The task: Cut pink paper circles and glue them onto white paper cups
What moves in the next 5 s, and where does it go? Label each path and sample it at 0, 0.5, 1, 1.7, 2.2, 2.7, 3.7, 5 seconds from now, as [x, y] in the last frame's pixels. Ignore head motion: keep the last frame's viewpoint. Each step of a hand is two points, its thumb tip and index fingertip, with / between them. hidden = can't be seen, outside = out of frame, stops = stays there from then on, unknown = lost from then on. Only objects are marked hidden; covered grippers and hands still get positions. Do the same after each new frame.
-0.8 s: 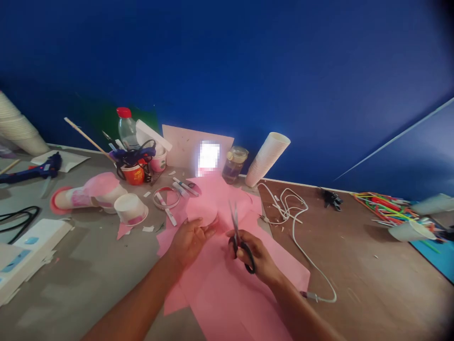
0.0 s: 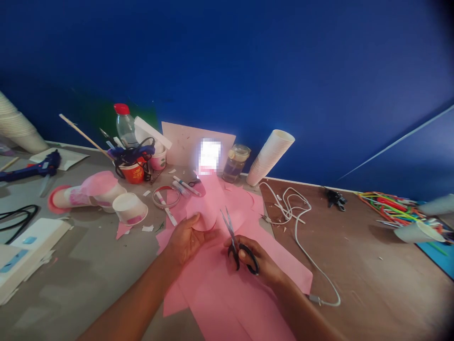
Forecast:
pink paper sheet: [227, 199] [231, 196] [233, 197] [251, 207] [252, 207] [248, 205] [248, 200] [252, 202]
pink paper circle: [201, 212] [201, 211] [201, 211] [211, 219] stops
left hand: [202, 214]/[203, 217] [196, 209]/[201, 208] [196, 208]/[203, 202] [206, 216]/[219, 217] [211, 219]/[224, 221] [214, 219]/[226, 222] [211, 218]/[223, 219] [209, 217]/[216, 221]
right hand: [240, 251]/[226, 247] [241, 261]/[225, 253] [235, 262]/[222, 257] [229, 258]/[220, 250] [233, 251]/[224, 256] [232, 247]/[225, 258] [229, 248]/[225, 255] [224, 250]/[221, 244]

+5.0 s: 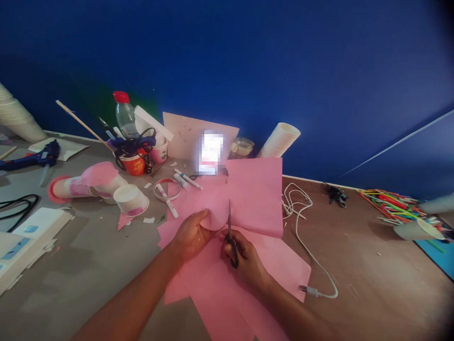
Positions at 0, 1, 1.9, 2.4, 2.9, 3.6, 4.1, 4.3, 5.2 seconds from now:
pink paper sheet: [254, 196] [255, 199] [255, 200] [255, 199] [249, 201] [246, 204] [243, 208] stops
left hand: [210, 210]/[217, 214] [207, 207]/[213, 210] [206, 207]/[211, 209] [206, 206]/[211, 208] [205, 205]/[212, 206] [204, 206]/[210, 205] [206, 209]/[211, 211] [206, 210]/[213, 213] [219, 217]/[219, 217]
right hand: [225, 242]/[222, 237] [226, 246]/[222, 238] [225, 245]/[222, 238] [225, 246]/[221, 238] [224, 246]/[221, 238] [224, 247]/[222, 243] [230, 248]/[223, 247] [230, 247]/[223, 246] [222, 239]/[217, 235]

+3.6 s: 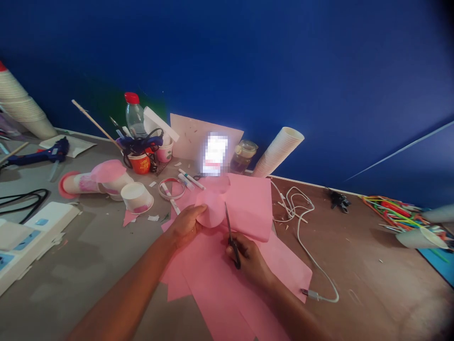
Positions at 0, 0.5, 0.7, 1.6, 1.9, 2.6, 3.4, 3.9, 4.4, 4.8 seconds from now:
pink paper sheet: [249, 206] [246, 209] [245, 210] [245, 208] [242, 206] [238, 206] [240, 208] [241, 207] [243, 205] [245, 205]
pink paper circle: [211, 209] [211, 212] [211, 213] [211, 206] [207, 202] [202, 198] [207, 206] [205, 203] stops
left hand: [208, 205]/[213, 205] [210, 209]/[215, 211] [210, 209]/[217, 212] [222, 217]/[223, 217] [214, 207]/[216, 207] [205, 204]/[204, 208] [209, 210]/[212, 221] [207, 205]/[213, 213] [203, 200]/[215, 206] [203, 201]/[218, 208]
right hand: [226, 247]/[225, 243] [234, 247]/[226, 247] [234, 247]/[225, 245] [226, 239]/[220, 235] [226, 239]/[221, 235] [234, 244]/[225, 244] [230, 247]/[228, 232] [234, 244]/[228, 235] [234, 258]/[222, 249] [227, 255]/[220, 247]

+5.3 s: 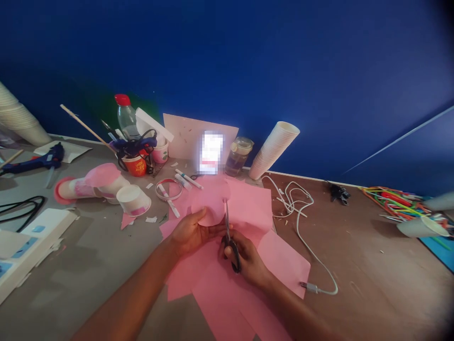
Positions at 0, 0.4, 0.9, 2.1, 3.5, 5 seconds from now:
right hand: [225, 248]/[224, 248] [223, 246]/[220, 236] [223, 246]/[219, 236] [223, 247]/[219, 238] [222, 246]/[219, 237] [227, 243]/[223, 238]

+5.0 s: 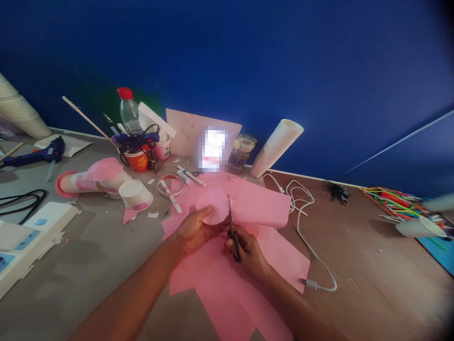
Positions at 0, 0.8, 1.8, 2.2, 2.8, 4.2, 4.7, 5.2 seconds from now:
pink paper sheet: [258, 204] [258, 208] [251, 211] [240, 197] stops
pink paper circle: [214, 207] [211, 204] [209, 203] [205, 199] [209, 199] [213, 202] stops
left hand: [214, 207]/[225, 214] [209, 205]/[217, 209] [200, 207]/[205, 208] [205, 200]/[213, 207] [213, 206]/[209, 211] [219, 212]/[217, 218] stops

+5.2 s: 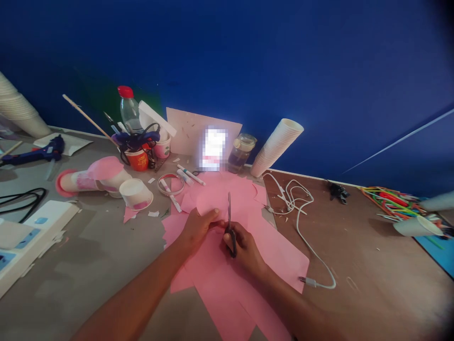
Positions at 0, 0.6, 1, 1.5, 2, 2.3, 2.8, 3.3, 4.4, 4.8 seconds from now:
black-handled scissors: [230, 227] [230, 227] [230, 227] [257, 214] [254, 213] [251, 215] [254, 215] [235, 224] stops
pink paper circle: [214, 202] [213, 202] [213, 203] [221, 213] [226, 228] [228, 226] [231, 213] [213, 202] [216, 205] [216, 205]
left hand: [221, 212]/[217, 218] [221, 212]/[215, 219] [221, 212]/[217, 217] [224, 222]/[222, 230] [224, 238]/[223, 243] [226, 232]/[222, 233] [234, 225]/[234, 221] [222, 212]/[218, 222] [225, 215]/[222, 229] [224, 215]/[221, 228]
right hand: [224, 233]/[221, 226] [225, 232]/[221, 227] [224, 231]/[220, 227] [246, 221]/[248, 208] [243, 220]/[247, 208] [241, 222]/[244, 210] [242, 217]/[248, 209] [230, 227]/[229, 222] [226, 230]/[223, 228] [226, 230]/[222, 227]

